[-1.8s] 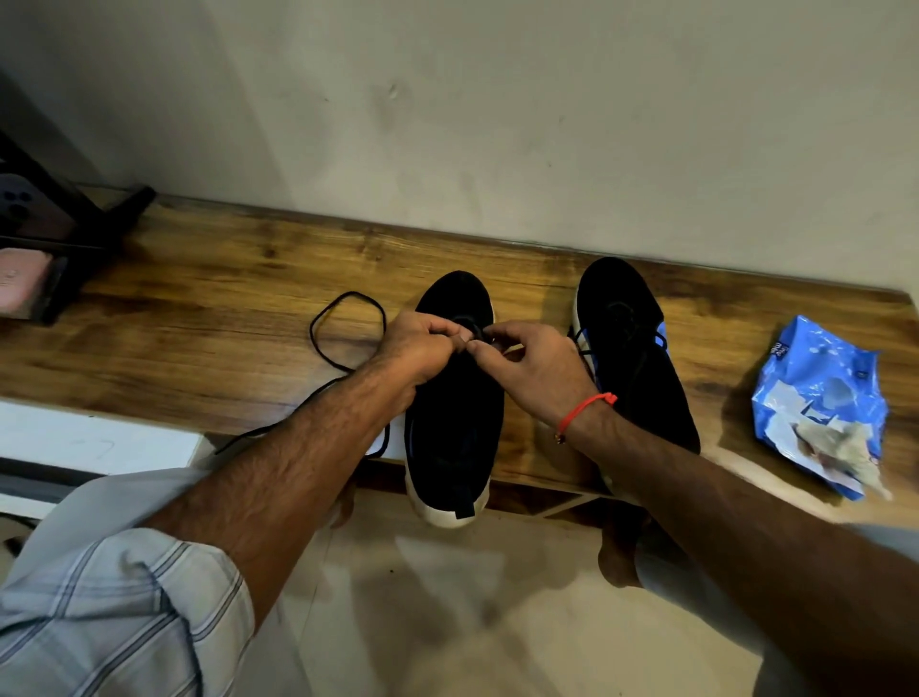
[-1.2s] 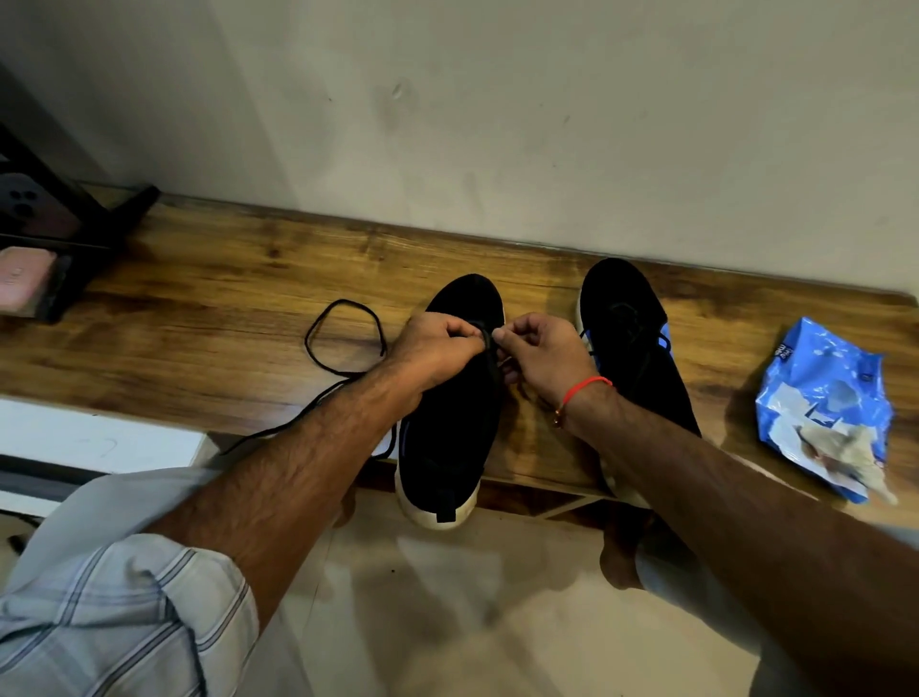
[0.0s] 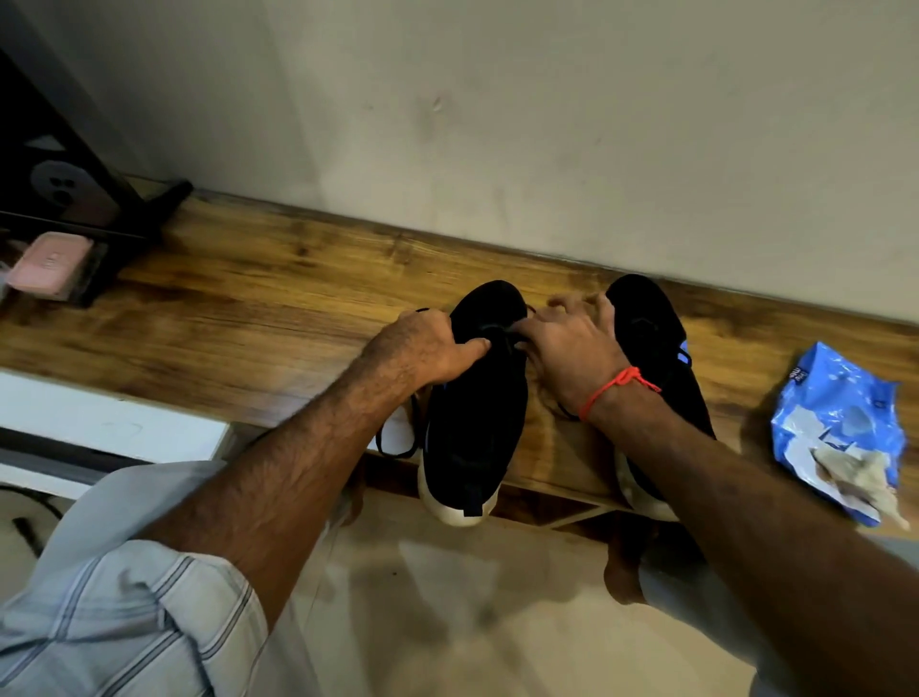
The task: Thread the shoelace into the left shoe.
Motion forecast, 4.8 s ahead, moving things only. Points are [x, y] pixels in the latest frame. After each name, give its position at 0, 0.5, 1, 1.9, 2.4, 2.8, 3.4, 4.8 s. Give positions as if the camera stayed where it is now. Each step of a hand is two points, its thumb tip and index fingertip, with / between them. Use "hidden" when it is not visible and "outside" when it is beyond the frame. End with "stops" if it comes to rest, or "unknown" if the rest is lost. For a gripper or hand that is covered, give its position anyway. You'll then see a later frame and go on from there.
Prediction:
black shoelace: [511, 335] [522, 347] [522, 346] [500, 341] [496, 332] [547, 302] [520, 50] outside
left hand: [491, 339]/[447, 351] [491, 340]/[448, 352] [489, 342]/[446, 348] [451, 343]/[448, 346] [468, 306]/[466, 315] [474, 184]/[493, 195] outside unknown
right hand: [523, 344]/[513, 326] [525, 350]/[526, 338] [530, 344]/[529, 339] [542, 343]/[542, 348] [522, 340]/[521, 337] [574, 218]/[562, 222] outside unknown

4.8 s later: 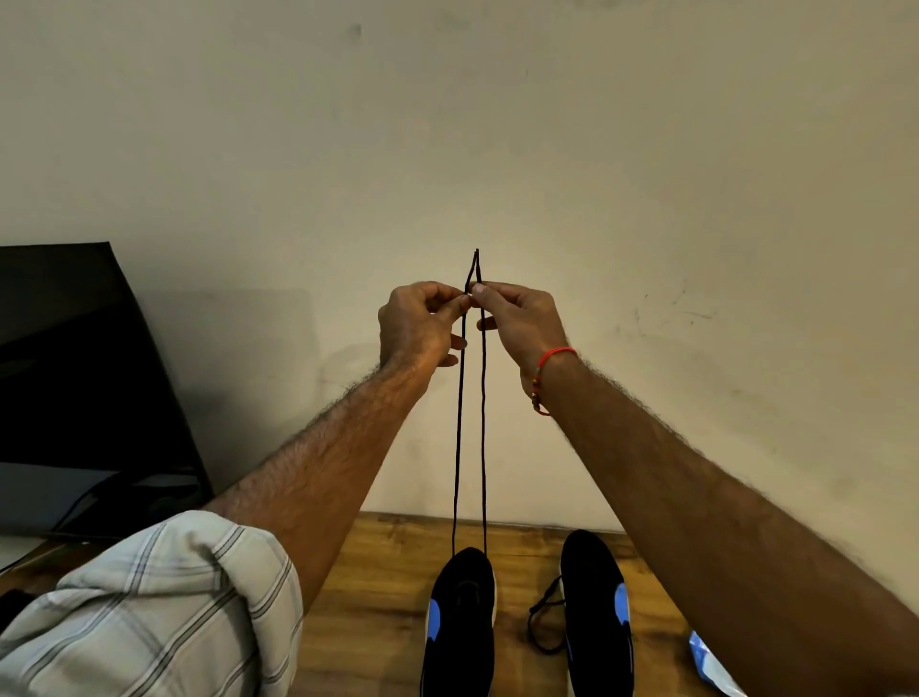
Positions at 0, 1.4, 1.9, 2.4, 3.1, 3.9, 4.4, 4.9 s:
black shoelace: [462, 424] [460, 593] [399, 578] [394, 576] [398, 581] stops
left hand: [469, 293]/[463, 295] [397, 601]/[401, 600] [470, 599]/[447, 600] [440, 596]/[445, 608] [446, 602]/[453, 607] stops
right hand: [480, 286]/[470, 287] [489, 540]/[487, 538] [473, 585]/[470, 584] [462, 592]/[458, 592] [463, 595]/[467, 596] [461, 602]/[464, 603] [469, 592]/[474, 596] [464, 599]/[468, 602]

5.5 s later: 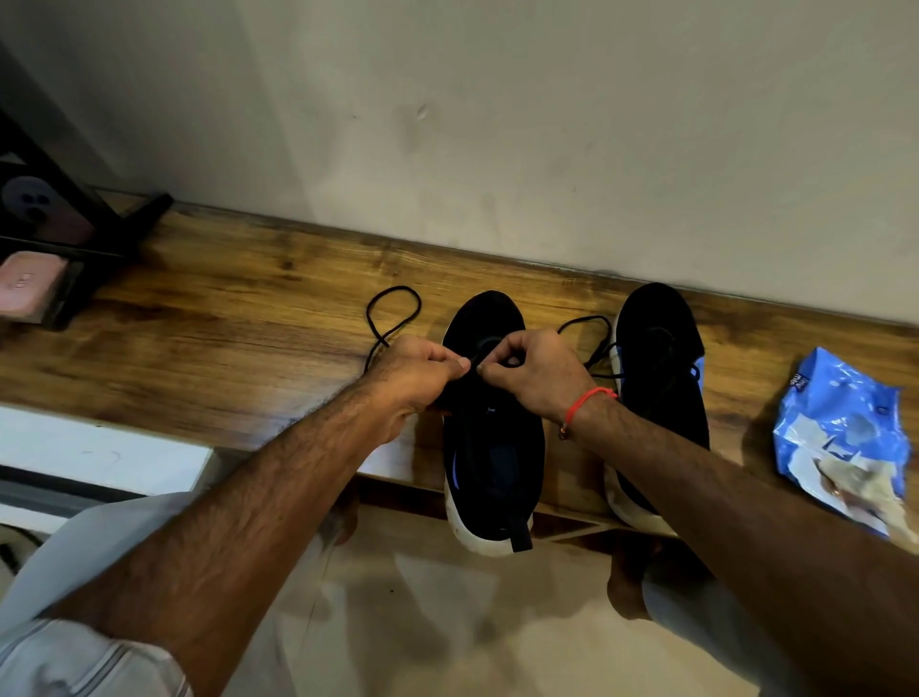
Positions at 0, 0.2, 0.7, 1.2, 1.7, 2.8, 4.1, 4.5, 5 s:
left hand: [464, 363]/[472, 370] [461, 363]/[471, 368] [461, 363]/[473, 369] [446, 368]/[468, 373] [441, 370]/[466, 375] [456, 364]/[472, 369] [437, 387]/[466, 386] stops

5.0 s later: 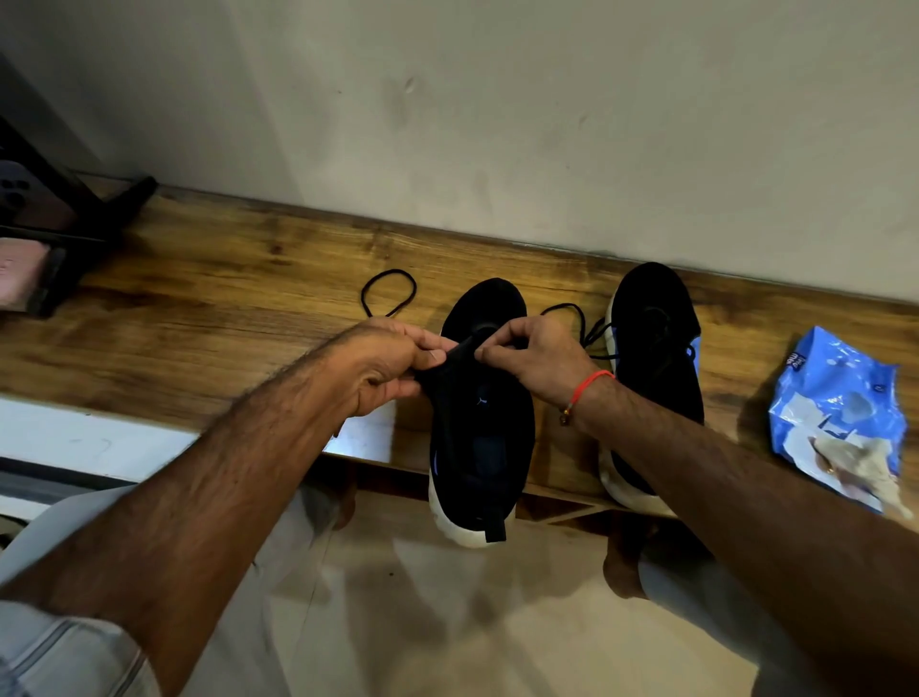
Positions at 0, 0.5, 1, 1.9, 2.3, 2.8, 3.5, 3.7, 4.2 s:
black shoelace: [386, 305] [389, 304] [391, 303] [380, 317] [397, 364] [423, 341] [395, 363] [405, 373] [423, 365]
left hand: [432, 365]/[458, 353] [437, 361]/[460, 348] [448, 351]/[466, 346] [333, 260]/[329, 226] [441, 308]/[438, 329] [465, 345]/[449, 334] [406, 394]/[395, 397] [409, 344]/[408, 349] [421, 347]/[424, 349]
right hand: [477, 348]/[482, 352] [471, 356]/[478, 359] [475, 355]/[482, 359] [471, 351]/[468, 336] [459, 358]/[470, 337] [458, 357]/[471, 337] [465, 362]/[472, 340] [515, 320]/[494, 308] [538, 340]/[533, 341]

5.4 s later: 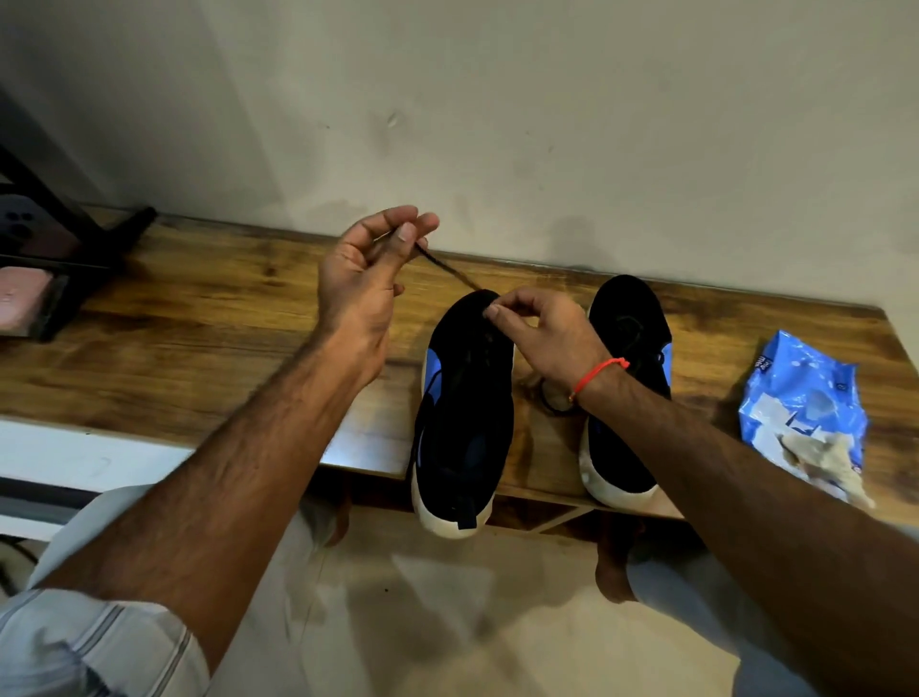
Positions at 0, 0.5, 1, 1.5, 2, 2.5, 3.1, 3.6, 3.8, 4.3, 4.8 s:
black shoelace: [452, 270] [420, 275] [401, 281] [402, 324] [374, 324] [356, 325] [364, 335] [356, 346] [355, 351] stops
left hand: [417, 228]/[416, 218] [308, 227]/[302, 208] [220, 242]/[213, 219] [280, 216]/[265, 198] [357, 207]/[352, 188] [477, 360]/[477, 362] [478, 354]/[479, 354] [480, 357]/[484, 354] [482, 353]/[488, 358] [478, 359]/[483, 359] [472, 351]/[476, 356]
right hand: [488, 308]/[486, 312] [503, 312]/[502, 334] [533, 308]/[533, 312] [511, 295]/[521, 301] [492, 336]/[511, 330] [494, 375]/[486, 361] [503, 382]/[484, 367] [502, 370]/[494, 361] [500, 366]/[492, 357] [492, 356]/[491, 362] [495, 353]/[493, 356]

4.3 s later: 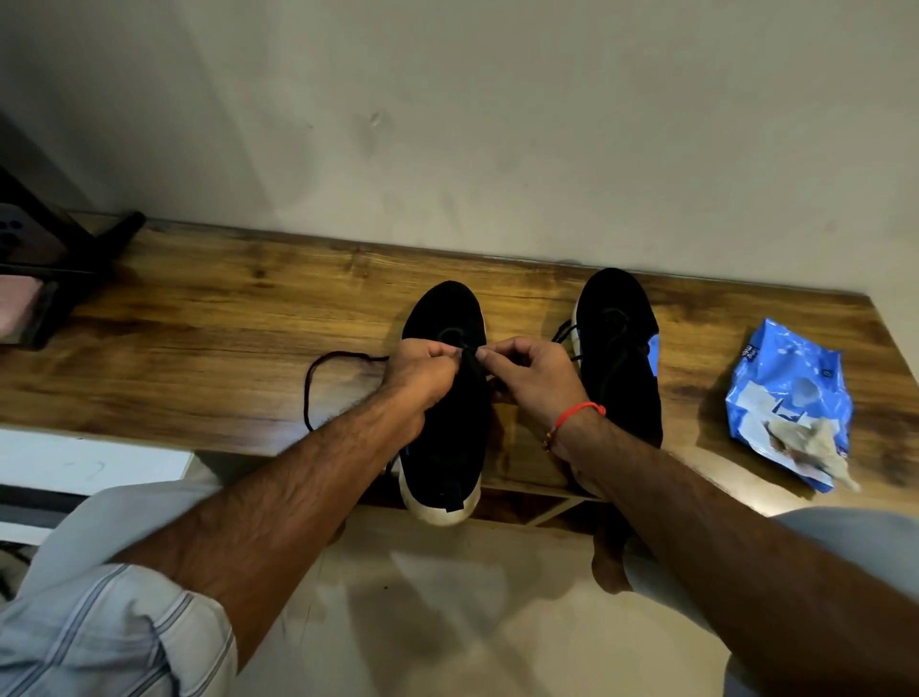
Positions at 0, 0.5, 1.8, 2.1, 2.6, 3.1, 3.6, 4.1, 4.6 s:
black shoelace: [339, 355] [340, 355] [508, 339] [483, 344] [494, 357] [503, 356] [469, 353] [461, 349] [449, 300]
left hand: [467, 355]/[472, 355] [460, 347]/[464, 352] [452, 360]/[371, 319] [457, 364]/[379, 331] [458, 358]/[397, 343] [456, 355]/[409, 346] [438, 366]/[433, 369] [421, 345]/[427, 351] [418, 224]/[448, 236]
right hand: [480, 351]/[479, 357] [483, 348]/[481, 351] [553, 312]/[550, 317] [488, 357]/[481, 337] [506, 353]/[506, 351] [519, 350]/[516, 354] [487, 350]/[487, 353] [484, 348]/[483, 345] [491, 233]/[480, 240]

